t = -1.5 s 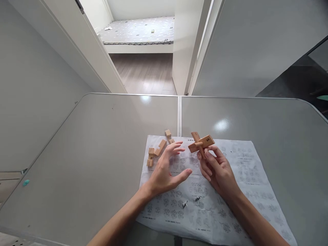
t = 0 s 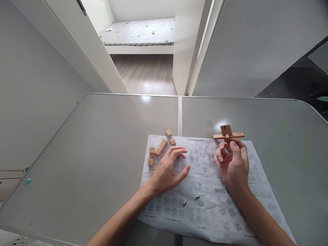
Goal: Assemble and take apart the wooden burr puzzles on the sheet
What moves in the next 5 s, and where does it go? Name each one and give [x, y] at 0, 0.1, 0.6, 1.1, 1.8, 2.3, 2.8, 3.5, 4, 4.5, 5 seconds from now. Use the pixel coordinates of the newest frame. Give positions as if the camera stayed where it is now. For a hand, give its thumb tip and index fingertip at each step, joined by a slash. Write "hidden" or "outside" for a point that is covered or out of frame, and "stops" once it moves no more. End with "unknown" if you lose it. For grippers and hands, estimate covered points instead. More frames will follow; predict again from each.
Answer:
light notched wooden puzzle piece: [171, 137] [171, 137] [171, 137] [171, 137] [171, 137] [171, 137] [171, 137] [171, 137] [172, 141] [173, 144] [173, 146]
left hand: [188, 167]/[189, 155] [188, 167]/[189, 156] [186, 165]/[191, 160] [169, 153]/[173, 151] [170, 152]/[173, 148] [169, 149]/[167, 143] [173, 150]/[168, 140] [174, 150]/[175, 137] [174, 152]/[176, 142] [176, 153]/[172, 137] [176, 153]/[175, 138]
right hand: [229, 142]/[232, 143] [228, 143]/[232, 143] [209, 151]/[215, 159] [202, 152]/[212, 161] [200, 153]/[208, 161] stops

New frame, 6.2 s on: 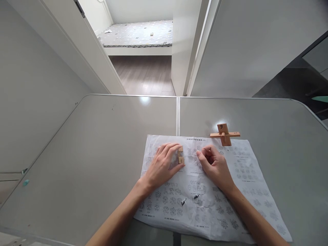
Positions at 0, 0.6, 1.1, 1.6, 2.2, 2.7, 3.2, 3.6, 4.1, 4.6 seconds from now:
light notched wooden puzzle piece: hidden hidden [169, 164] [168, 162] [168, 158] [174, 162] [174, 159] [175, 161] [177, 165] [179, 168]
light notched wooden puzzle piece: [181, 155] [186, 162] [186, 162] [186, 162] [193, 158] [199, 161] [200, 152] [193, 157] [183, 164] [181, 166]
left hand: [183, 164]/[184, 147] [187, 177]/[190, 152] [177, 180]/[179, 150] [175, 179]/[173, 155] [177, 173]/[170, 150] [183, 180]/[175, 153] [185, 177]/[174, 151] [186, 178]/[176, 152] [187, 181]/[180, 154] [188, 183]/[182, 158]
right hand: [197, 151]/[205, 160] [197, 152]/[204, 160] [195, 154]/[201, 160] [185, 170]/[186, 152] [187, 167]/[194, 152] [189, 163]/[196, 161] [201, 153]/[194, 142] [195, 159]/[193, 157] [187, 167]/[182, 157] [184, 170]/[183, 158]

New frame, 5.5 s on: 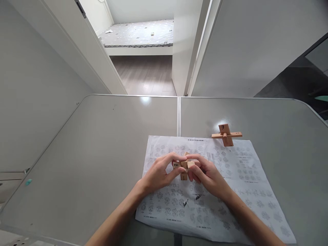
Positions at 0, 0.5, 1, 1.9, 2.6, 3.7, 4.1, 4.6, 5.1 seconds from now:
light notched wooden puzzle piece: [183, 171] [183, 173] [181, 171] [171, 154] [181, 163] [183, 167] [181, 164] [184, 162] [181, 160]
light notched wooden puzzle piece: [184, 165] [184, 166] [185, 165] [173, 148] [178, 157] [179, 160] [176, 160] [181, 167] [177, 163]
light notched wooden puzzle piece: [186, 156] [186, 156] [186, 156] [190, 159] [187, 164] [185, 167] [185, 159] [189, 164] [186, 162]
left hand: [184, 169]/[186, 163] [184, 167]/[183, 166] [179, 157]/[182, 159] [181, 161]/[173, 139] [192, 174]/[181, 154] [193, 180]/[184, 162] [191, 174]/[179, 155] [183, 167]/[184, 157] [187, 170]/[180, 155]
right hand: [190, 165]/[183, 161] [189, 165]/[183, 164] [192, 162]/[186, 162] [186, 164]/[190, 148] [186, 169]/[186, 157] [186, 170]/[184, 162] [191, 164]/[190, 149] [180, 170]/[184, 172] [184, 168]/[186, 173]

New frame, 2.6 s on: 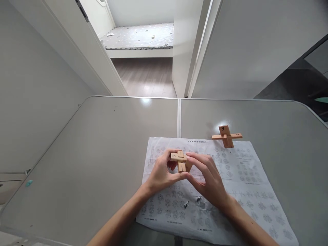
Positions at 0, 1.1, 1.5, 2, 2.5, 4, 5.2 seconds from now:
light notched wooden puzzle piece: [181, 164] [183, 168] [181, 165] [184, 163] [182, 161] [188, 157] [211, 141]
light notched wooden puzzle piece: [178, 158] [180, 161] [177, 161] [181, 168] [178, 164] [190, 156] [211, 141]
light notched wooden puzzle piece: [188, 165] [186, 168] [186, 160] [190, 164] [186, 163] [189, 159] [212, 142]
left hand: [192, 175]/[181, 156] [193, 181]/[185, 163] [191, 175]/[179, 156] [184, 169]/[184, 158] [188, 171]/[180, 157] [188, 176]/[183, 147] [178, 156]/[178, 153]
right hand: [187, 170]/[186, 158] [187, 171]/[184, 163] [191, 165]/[190, 150] [181, 171]/[185, 174] [184, 169]/[186, 175] [197, 157]/[195, 179] [204, 146]/[196, 152]

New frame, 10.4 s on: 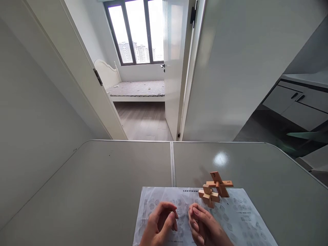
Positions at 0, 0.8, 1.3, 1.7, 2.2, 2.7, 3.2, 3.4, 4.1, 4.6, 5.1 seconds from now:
right hand: [193, 207]/[192, 216] [193, 206]/[191, 216] [193, 207]/[192, 217] [193, 207]/[190, 216] [193, 206]/[191, 216] [193, 207]/[190, 216] [193, 207]/[190, 216] [193, 206]/[191, 216] [208, 211]/[207, 225] [240, 189]/[239, 195] [235, 186]/[229, 178]

